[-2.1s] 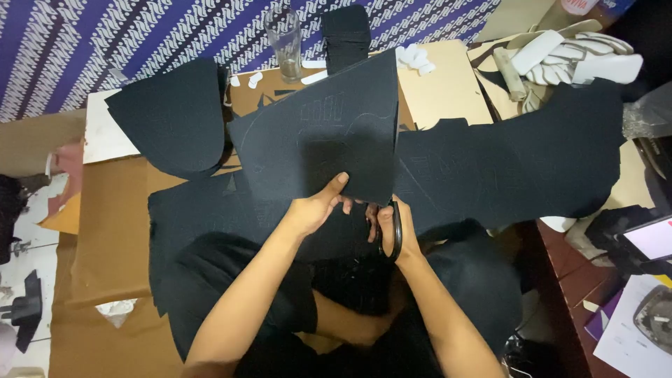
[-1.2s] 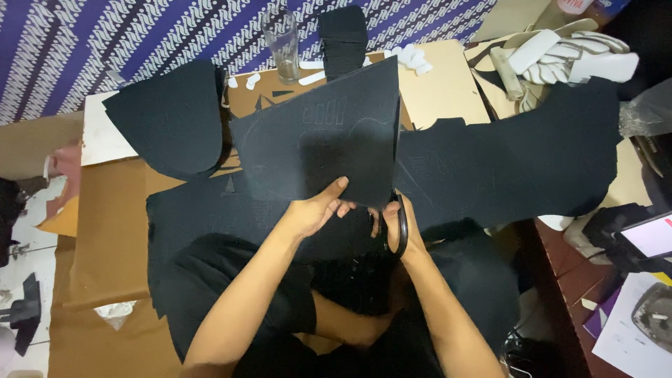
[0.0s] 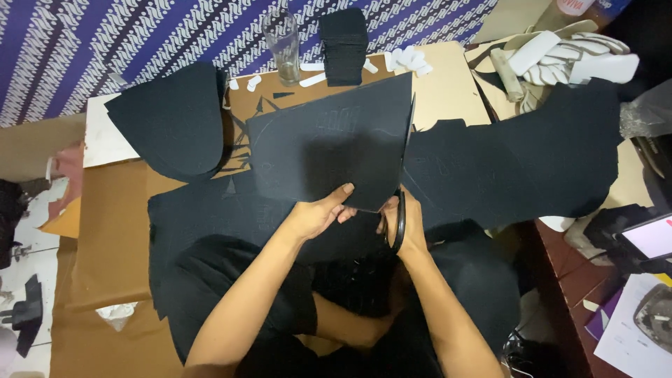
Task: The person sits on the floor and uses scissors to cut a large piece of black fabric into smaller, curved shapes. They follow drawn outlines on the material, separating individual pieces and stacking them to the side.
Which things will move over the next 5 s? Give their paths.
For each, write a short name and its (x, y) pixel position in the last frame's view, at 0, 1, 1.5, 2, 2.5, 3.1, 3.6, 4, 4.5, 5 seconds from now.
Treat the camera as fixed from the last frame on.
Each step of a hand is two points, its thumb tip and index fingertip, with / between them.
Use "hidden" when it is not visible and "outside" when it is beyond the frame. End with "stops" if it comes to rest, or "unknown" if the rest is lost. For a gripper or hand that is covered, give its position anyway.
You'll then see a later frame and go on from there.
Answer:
large black-handled scissors: (401, 192) (406, 193) (406, 189) (406, 189) (422, 186) (372, 208) (372, 210) (374, 211) (374, 215) (372, 216)
black fabric piece with drawn outline: (334, 148) (335, 150) (334, 151) (332, 151) (317, 174) (303, 199) (305, 199) (307, 200) (301, 216) (293, 224)
left hand: (354, 187)/(351, 193) (344, 192)/(344, 187) (341, 192)/(339, 185) (333, 191)/(331, 178) (298, 142)/(287, 130) (297, 159)/(296, 128) (300, 162)/(299, 132) (301, 163)/(301, 132) (304, 173)/(310, 141) (300, 177)/(308, 148)
right hand: (387, 193)/(375, 210) (385, 192)/(384, 223) (390, 194)/(384, 218) (394, 185)/(385, 214) (370, 205)/(387, 194) (365, 221)/(354, 219) (373, 224)/(356, 205) (370, 227)/(353, 207) (370, 229)/(354, 206) (369, 233)/(357, 231)

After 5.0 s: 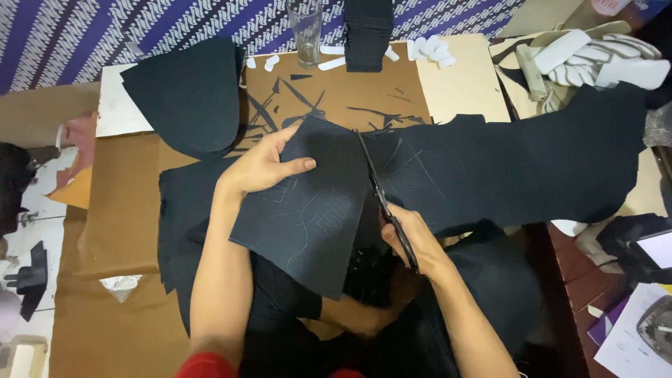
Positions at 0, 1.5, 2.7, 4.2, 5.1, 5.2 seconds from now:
large black-handled scissors: (385, 206) (430, 184) (374, 193) (383, 199) (452, 175) (449, 177)
black fabric piece with drawn outline: (308, 207) (324, 248) (318, 125) (329, 122) (366, 145) (360, 145)
left hand: (319, 160)/(328, 131) (340, 195)/(364, 180) (356, 156)/(346, 133) (355, 167)/(356, 142) (356, 209)/(363, 165) (341, 162)/(339, 124)
right hand: (383, 222)/(369, 220) (387, 200)/(397, 193) (364, 206)/(352, 196) (368, 208)/(373, 238) (393, 178)/(411, 176) (390, 190)/(410, 184)

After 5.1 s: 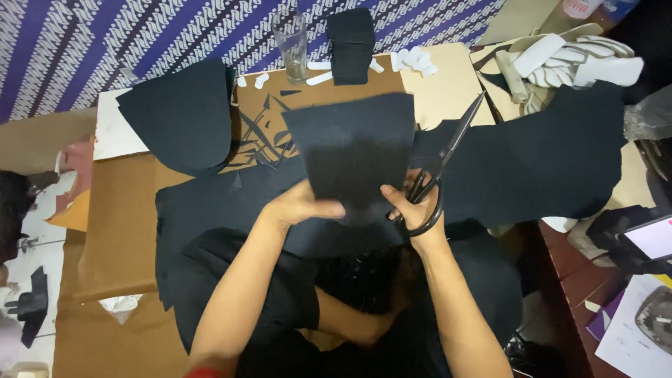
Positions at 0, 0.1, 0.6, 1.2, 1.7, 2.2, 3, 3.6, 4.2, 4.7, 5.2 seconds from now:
large black-handled scissors: (437, 176) (435, 179) (458, 175) (455, 174) (449, 175) (450, 176) (449, 175) (450, 178) (430, 178) stops
black fabric piece with drawn outline: (353, 152) (347, 153) (331, 191) (357, 173) (352, 162) (354, 160) (354, 160) (356, 162) (217, 103) (193, 113) (190, 110)
left hand: (347, 215)/(352, 173) (330, 170)/(326, 135) (322, 182)/(326, 155) (336, 182)/(338, 149) (328, 167)/(324, 136) (328, 167)/(327, 142) (328, 164)/(328, 140) (344, 182)/(311, 119) (207, 112)/(168, 108) (183, 125)/(158, 125) (163, 124)/(141, 121)
right hand: (381, 183)/(398, 180) (379, 194)/(399, 187) (405, 184)/(420, 177) (404, 179)/(420, 172) (400, 180)/(416, 173) (400, 181)/(416, 174) (398, 181)/(413, 174) (398, 176)/(415, 170) (389, 176)/(402, 173) (383, 175)/(397, 173) (382, 178)/(395, 177)

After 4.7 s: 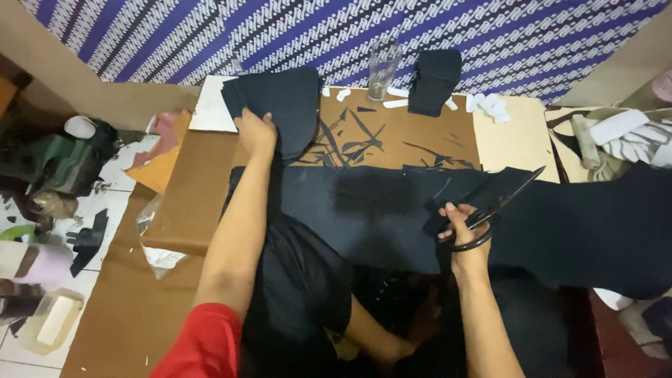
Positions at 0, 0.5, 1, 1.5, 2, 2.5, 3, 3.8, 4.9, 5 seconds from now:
large black-handled scissors: (489, 214) (488, 217) (500, 221) (485, 222) (485, 218) (467, 225) (488, 221) (464, 259) (413, 297) (411, 297)
black fabric piece with drawn outline: (279, 108) (287, 105) (310, 135) stops
long black fabric sheet: (562, 229) (562, 229) (562, 229) (562, 229) (562, 229) (562, 229) (562, 229) (531, 232) (516, 229) (516, 228)
left hand: (267, 116)/(248, 112) (254, 112)/(239, 105) (296, 113)/(298, 102) (465, 235)/(477, 218) (423, 246)/(418, 246) (432, 294)/(436, 293) (437, 235)/(418, 235) (412, 216)/(386, 218) (392, 239)/(387, 232) (392, 240)/(387, 232)
right hand: (446, 203)/(458, 205) (445, 205)/(455, 208) (481, 220)/(483, 221) (477, 235)/(489, 230) (478, 232)/(486, 227) (463, 240)/(478, 231) (477, 235)/(488, 231) (454, 259)/(453, 259) (407, 290)/(394, 313) (407, 290)/(396, 312)

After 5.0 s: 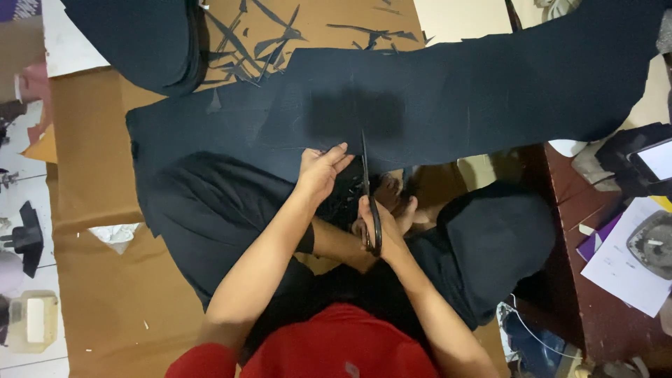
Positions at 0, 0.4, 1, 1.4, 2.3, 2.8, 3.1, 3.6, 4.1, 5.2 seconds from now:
large black-handled scissors: (369, 201) (368, 201) (369, 199) (369, 198) (369, 197) (368, 198) (367, 201) (364, 189) (363, 188) (361, 172)
left hand: (343, 148)/(336, 140) (344, 149)/(336, 141) (347, 149)/(341, 143) (347, 148)/(340, 140) (346, 151)/(341, 143) (346, 149)/(341, 147) (343, 136)/(333, 136) (340, 145)/(325, 154) (337, 147)/(321, 157) (335, 139)/(312, 128)
right hand: (362, 196)/(358, 219) (362, 196)/(351, 221) (364, 198)/(354, 222) (369, 193)/(357, 212) (382, 194)/(356, 222) (387, 195)/(361, 226) (353, 200)/(359, 233) (360, 183)/(355, 213) (349, 188)/(354, 223) (349, 166)/(353, 203)

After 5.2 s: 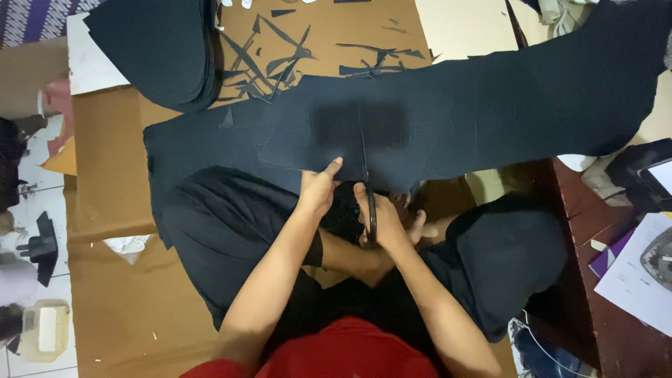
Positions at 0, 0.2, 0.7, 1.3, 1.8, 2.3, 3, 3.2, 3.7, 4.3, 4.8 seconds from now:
large black-handled scissors: (369, 187) (366, 185) (369, 164) (377, 147) (397, 139) (402, 132) (398, 130) (396, 136) (394, 139) (416, 140) (419, 120)
long black fabric sheet: (472, 117) (473, 117) (473, 116) (479, 116) (494, 116) (514, 105) (527, 101) stops
curved black fabric cutout: hidden hidden hidden (316, 111) (324, 102) (325, 85) (310, 80) (305, 77) (302, 81) (314, 110) (319, 99)
left hand: (342, 154)/(320, 143) (339, 156)/(318, 144) (341, 153)/(322, 140) (337, 152)/(323, 137) (331, 160)/(321, 145) (319, 134)/(315, 106) (303, 130)/(293, 98) (297, 125)/(283, 91) (289, 123)/(273, 97) (286, 135)/(283, 102) (362, 169)/(360, 129)
right hand: (356, 180)/(360, 216) (357, 176)/(357, 217) (359, 158)/(358, 198) (370, 145)/(363, 179) (387, 139)/(379, 170) (390, 134)/(386, 166) (385, 142)/(385, 161) (386, 141)/(383, 167) (383, 154)/(383, 169) (405, 136)/(391, 163) (369, 118)/(386, 120)

